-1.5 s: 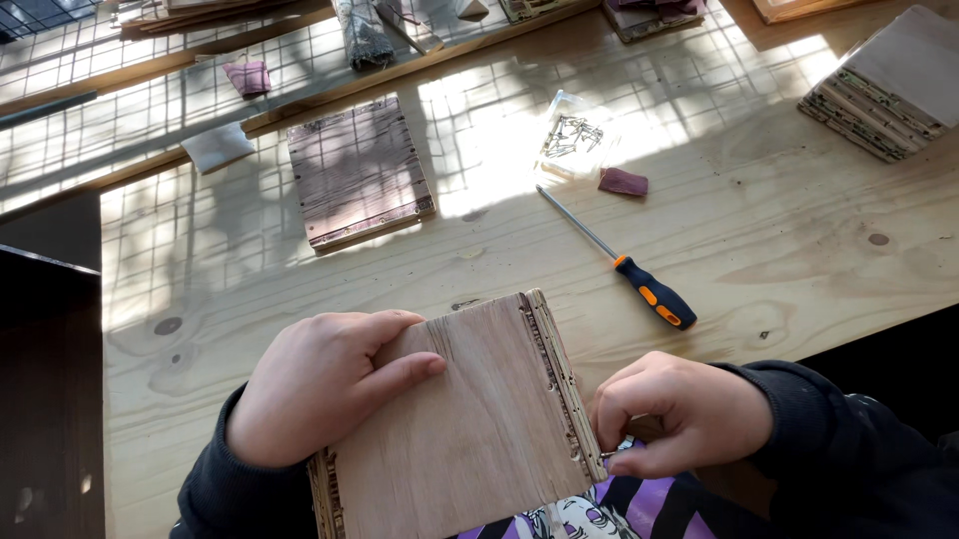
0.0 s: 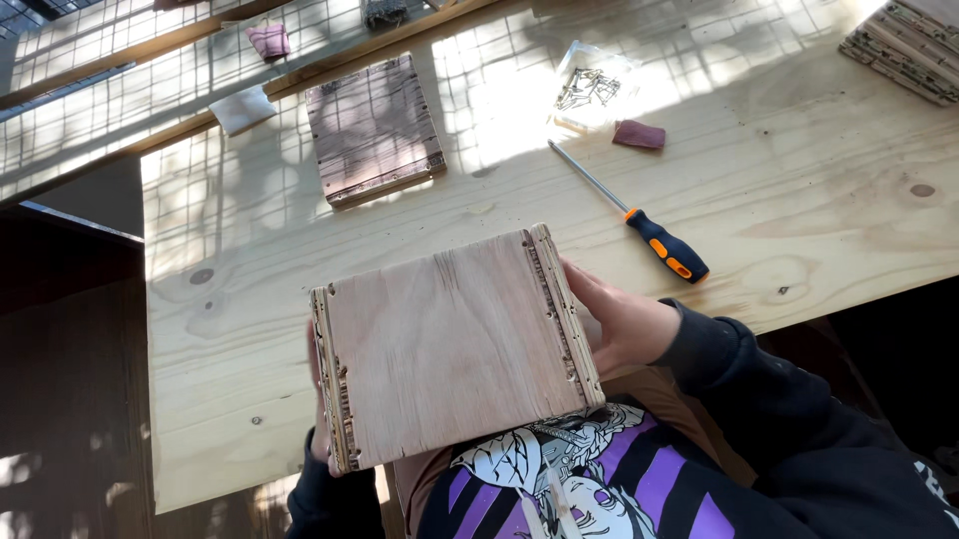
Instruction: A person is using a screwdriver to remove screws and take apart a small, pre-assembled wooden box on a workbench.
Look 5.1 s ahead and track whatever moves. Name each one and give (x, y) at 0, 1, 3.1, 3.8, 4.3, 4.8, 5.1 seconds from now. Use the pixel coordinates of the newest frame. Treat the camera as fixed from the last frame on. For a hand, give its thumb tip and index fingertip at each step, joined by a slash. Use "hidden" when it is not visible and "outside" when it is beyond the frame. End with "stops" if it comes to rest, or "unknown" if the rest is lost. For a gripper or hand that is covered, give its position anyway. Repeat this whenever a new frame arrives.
small wooden box: (454, 352) (431, 302) (427, 297) stops
black and orange screwdriver: (632, 217) (632, 217) (632, 217) (660, 204) (739, 319) (721, 316) (718, 314)
plywood side panel with screw holes: (569, 314) (521, 270) stops
left hand: (279, 464)/(296, 309) (335, 313)/(332, 279) (269, 471)/(281, 422) (271, 344)/(261, 279) (486, 421)/(450, 365) (502, 354)/(495, 337) (503, 355)/(495, 339)
right hand: (574, 387)/(553, 255) (540, 269)/(516, 257) unknown

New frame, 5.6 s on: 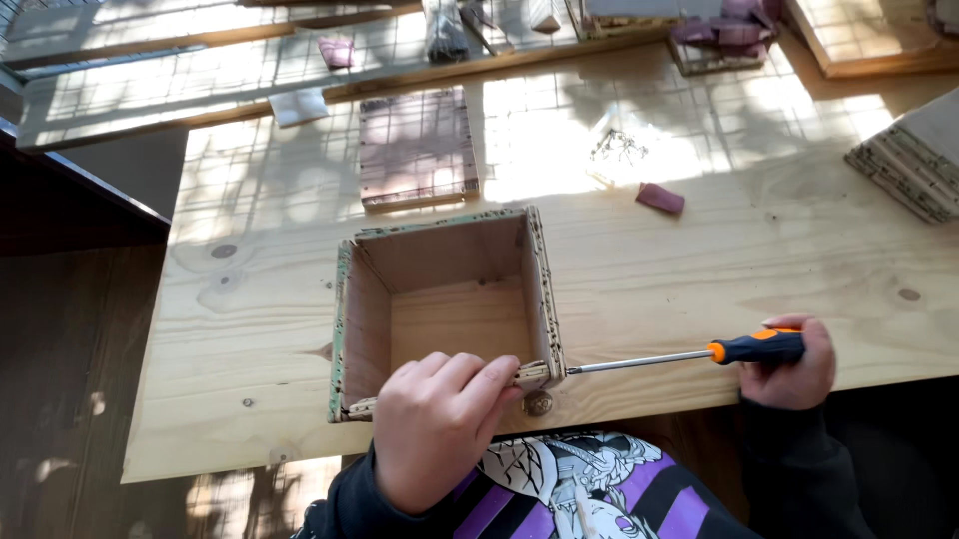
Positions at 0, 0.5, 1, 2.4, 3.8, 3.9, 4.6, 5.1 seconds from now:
black and orange screwdriver: (704, 353) (709, 344) (709, 351) (712, 345) (716, 331) (716, 338) (723, 340) (718, 363)
small metal screw: (568, 370) (571, 363) (573, 367) (570, 366) (582, 335) (578, 343) (583, 344) (581, 353)
left hand: (520, 379)/(510, 364) (520, 376)/(513, 362) (525, 374)/(515, 360) (520, 376)/(512, 363) (527, 367)/(518, 349) (528, 366)/(517, 349) (540, 385)/(526, 350) (570, 360)/(572, 333)
right hand: (767, 339)/(795, 329) (836, 337)/(777, 309) (817, 314)/(766, 336) (808, 327)/(783, 307) (834, 331)/(788, 292) (835, 325)/(779, 304) (843, 340)/(788, 300) (832, 351)/(799, 349)

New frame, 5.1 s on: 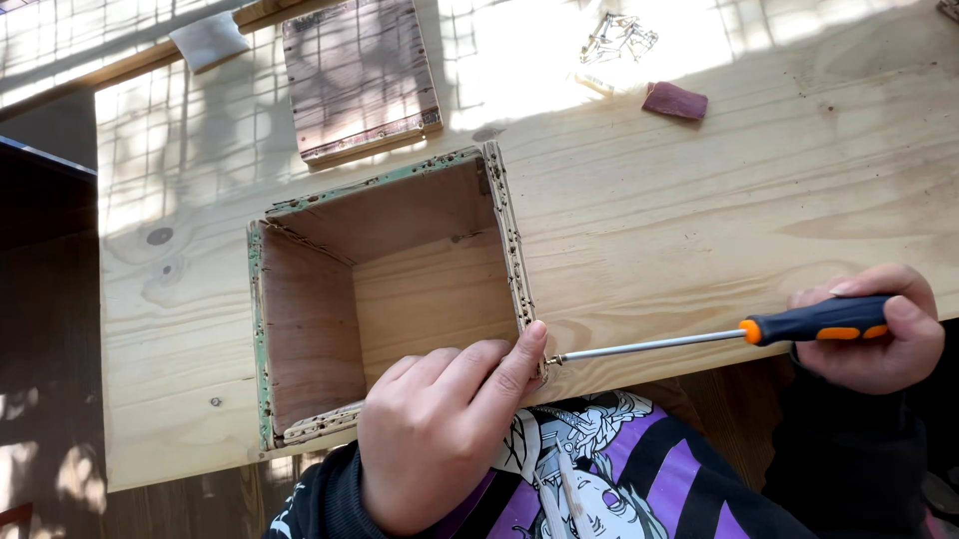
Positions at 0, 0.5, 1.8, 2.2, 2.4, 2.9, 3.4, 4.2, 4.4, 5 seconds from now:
black and orange screwdriver: (740, 332) (740, 328) (721, 310) (723, 304) (728, 314) (732, 315) (735, 309) (722, 336) (712, 333) (704, 322)
right hand: (895, 300)/(849, 297) (888, 298)/(841, 293) (888, 265)/(832, 252) (919, 274)/(830, 248) (919, 275)/(828, 254) (918, 277)/(826, 250) (873, 295)/(851, 232) (891, 304)/(842, 307) (865, 304)/(818, 308) (858, 281)/(811, 272)

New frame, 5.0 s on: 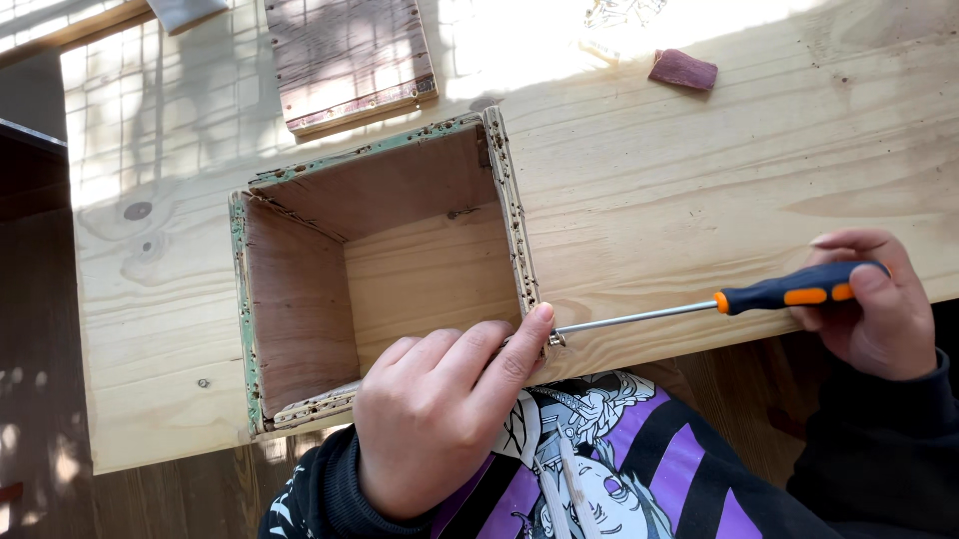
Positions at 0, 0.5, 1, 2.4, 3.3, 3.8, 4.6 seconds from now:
small wooden box: (384, 269) (390, 267) (391, 267) (391, 267) (408, 255) (403, 266) (399, 261)
black and orange screwdriver: (716, 304) (716, 293) (720, 305) (728, 295) (614, 220) stops
plywood side panel with screw holes: (514, 228) (512, 228) (513, 230) (517, 234) (523, 256) (518, 244) (517, 241)
left hand: (537, 342)/(546, 305) (534, 342)/(544, 309) (536, 342)/(547, 311) (537, 345)/(548, 311) (569, 387)/(560, 317) (558, 368)/(544, 311) (561, 370)/(549, 313)
right hand: (871, 263)/(820, 253) (843, 275)/(817, 244) (858, 266)/(813, 245) (881, 287)/(833, 240) (589, 329)/(591, 297) (591, 291)/(606, 293) (559, 345)/(567, 330)

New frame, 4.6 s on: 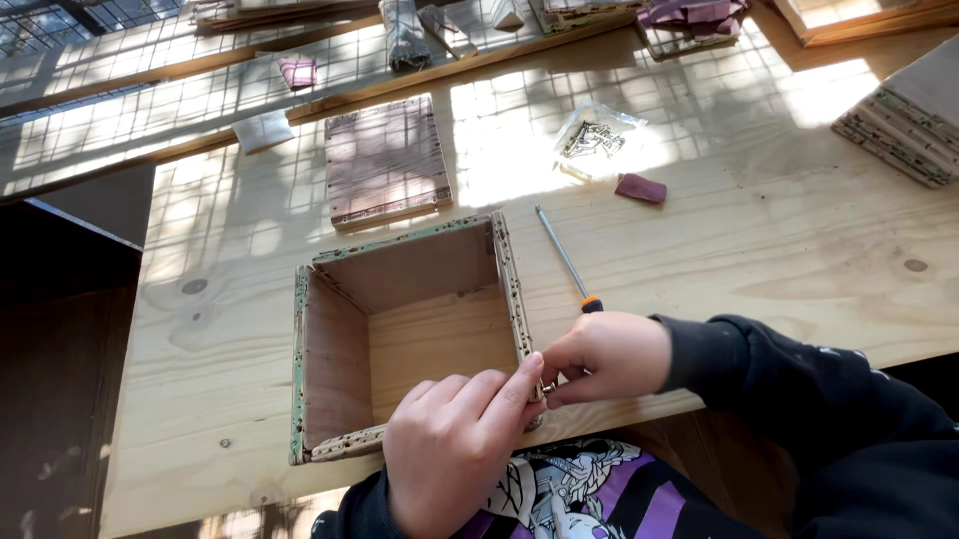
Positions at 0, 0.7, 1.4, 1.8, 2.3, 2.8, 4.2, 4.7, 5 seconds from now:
small wooden box: (412, 337) (417, 340) (414, 345) (414, 338) (437, 327) (437, 327) (389, 353) (377, 378) (368, 353)
black and orange screwdriver: (589, 301) (589, 301) (589, 301) (589, 301) (589, 301) (589, 301) (589, 301) (594, 282) (621, 263)
plywood side panel with screw holes: (514, 304) (513, 310) (512, 308) (514, 310) (534, 323) (138, 94) (247, 221) stops
left hand: (547, 400)/(538, 358) (541, 395)/(535, 359) (538, 397)/(533, 358) (538, 395)/(531, 357) (539, 289)/(544, 286) (143, 149)/(134, 150) (249, 366)/(266, 376) (286, 458)/(270, 452) (395, 455)/(373, 414)
right hand: (550, 403)/(556, 391) (579, 201)/(588, 169) (567, 376)/(597, 369) (592, 161)/(606, 146) (567, 261)/(552, 231) (590, 229)/(586, 177) (662, 329)/(576, 317) (620, 341)/(597, 325) (623, 319)/(644, 288)

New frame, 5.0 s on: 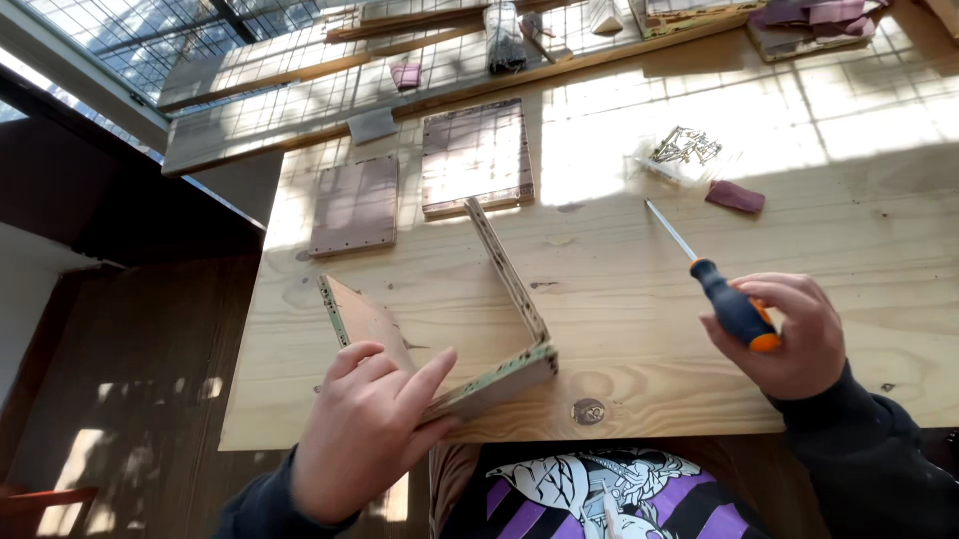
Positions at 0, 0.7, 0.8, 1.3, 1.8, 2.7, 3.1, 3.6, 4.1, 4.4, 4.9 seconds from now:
small wooden box: (442, 332) (472, 319) (468, 324) (456, 348) (454, 348) (466, 335) stops
black and orange screwdriver: (703, 269) (739, 259) (753, 252) (748, 233) (755, 270) (612, 236) (549, 222) (549, 222) (549, 222) (549, 222) (627, 248)
left hand: (461, 419)/(446, 378) (486, 238)/(491, 223) (480, 242)/(474, 239) (465, 252)/(463, 247) (493, 241)/(512, 210) (535, 263)/(570, 235) (535, 274)/(569, 245) (533, 277)/(564, 247) (533, 265)/(562, 244) (538, 252)/(552, 244) (527, 253)/(547, 246)
right hand: (699, 327)/(726, 298) (840, 269)/(821, 268) (873, 260)/(845, 273) (904, 205)/(853, 219) (894, 273)/(851, 279) (567, 264)/(571, 250) (567, 262)/(572, 256) (564, 261)/(569, 257) (641, 192)/(644, 187) (654, 205)/(680, 176) (686, 285)/(684, 249)

